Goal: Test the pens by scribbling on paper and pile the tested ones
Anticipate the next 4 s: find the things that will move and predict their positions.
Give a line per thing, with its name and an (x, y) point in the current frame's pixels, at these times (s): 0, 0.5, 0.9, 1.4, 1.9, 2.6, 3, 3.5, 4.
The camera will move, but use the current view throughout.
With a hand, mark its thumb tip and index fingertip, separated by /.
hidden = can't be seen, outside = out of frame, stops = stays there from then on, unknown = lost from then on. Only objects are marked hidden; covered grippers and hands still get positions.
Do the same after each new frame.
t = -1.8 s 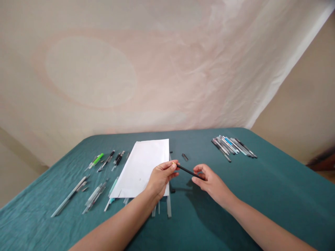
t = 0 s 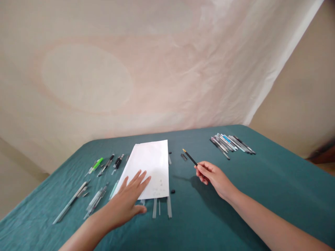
black pen with gold tip: (193, 160) (194, 160) (202, 153) (209, 154) (195, 162) (208, 167) (207, 173) (211, 173) (213, 175)
white paper sheet: (146, 165) (147, 166) (157, 159) (175, 170) (174, 170) (176, 174) stops
left hand: (144, 207)/(152, 178) (142, 198)/(151, 184) (148, 183)/(161, 173) (180, 204)/(189, 194) (180, 205)/(191, 193) (184, 213)/(194, 199) stops
right hand: (199, 166)/(198, 171) (200, 166)/(199, 170) (207, 160)/(204, 162) (213, 156)/(211, 153) (207, 158)/(198, 160) (198, 167)/(198, 169) (194, 174)/(193, 174) (197, 174)/(196, 175) (197, 175)/(198, 176)

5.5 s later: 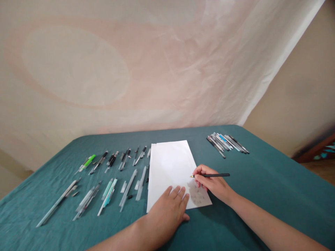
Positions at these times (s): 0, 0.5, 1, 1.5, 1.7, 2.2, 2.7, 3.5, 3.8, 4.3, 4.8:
black pen with gold tip: (211, 176) (210, 176) (209, 177) (209, 177) (211, 177) (210, 176) (210, 175) (214, 172) (213, 170) (209, 168) (203, 165)
white paper sheet: (174, 172) (174, 172) (174, 172) (174, 172) (174, 172) (174, 172) (174, 172) (174, 172) (174, 171) (159, 159) (150, 159)
left hand: (191, 218)/(190, 196) (189, 216)/(190, 197) (189, 215)/(190, 196) (189, 215)/(190, 197) (189, 214)/(190, 197) (188, 215)/(190, 197) (189, 215)/(190, 197) (185, 210)/(190, 197) (183, 210)/(188, 193) (157, 180)/(170, 170) (173, 164)/(182, 159)
right hand: (196, 176)/(196, 178) (197, 179)/(196, 181) (197, 180)/(197, 181) (198, 180)/(197, 182) (198, 180)/(198, 181) (198, 179)/(198, 181) (199, 179)/(198, 181) (201, 168)/(199, 169) (205, 165)/(200, 160) (205, 166)/(200, 159) (207, 163)/(199, 155)

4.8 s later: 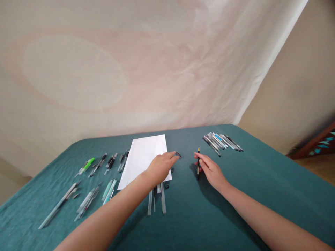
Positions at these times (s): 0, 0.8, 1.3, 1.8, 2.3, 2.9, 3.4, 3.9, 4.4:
black pen with gold tip: (198, 164) (191, 171) (188, 176) (188, 177) (188, 174) (209, 147) stops
white paper sheet: (146, 159) (146, 159) (146, 159) (146, 159) (146, 159) (146, 159) (146, 159) (136, 156) (125, 152)
dark pen cap: (178, 155) (173, 172) (174, 176) (173, 177) (174, 173) (198, 140) (203, 142) hidden hidden
left hand: (169, 164)/(179, 159) (171, 173)/(174, 173) (175, 177)/(179, 177) (175, 177)/(178, 178) (173, 173)/(177, 173) (156, 188)/(160, 164) (154, 186)/(159, 168) unknown
right hand: (202, 162)/(195, 155) (194, 172)/(188, 170) (191, 177)/(185, 173) (191, 179)/(186, 177) (190, 177)/(186, 174) (215, 154)/(216, 155) (215, 156)/(221, 161) (210, 158)/(213, 163) (159, 151)/(163, 149)

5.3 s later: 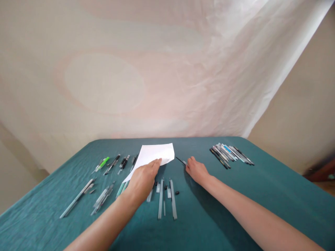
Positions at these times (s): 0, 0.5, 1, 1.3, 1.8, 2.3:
white paper sheet: (153, 156) (166, 161) (172, 166) stops
translucent pen barrel: hidden hidden (217, 194) (219, 196) (186, 171) (173, 168)
thin black ink refill: (182, 161) (202, 178) (204, 178) (204, 178) (203, 179) (208, 167)
clear pen cap: (185, 162) (207, 179) (216, 187) stops
left hand: (151, 173)/(161, 160) (164, 184)/(177, 173) (196, 188)/(199, 187) (206, 186)/(207, 187) (179, 168)/(178, 168) (169, 164)/(169, 164)
right hand: (187, 165)/(189, 165) (209, 183)/(211, 185) (219, 176)/(217, 178) (217, 179)/(216, 182) (210, 182)/(210, 184) (218, 175)/(215, 175)

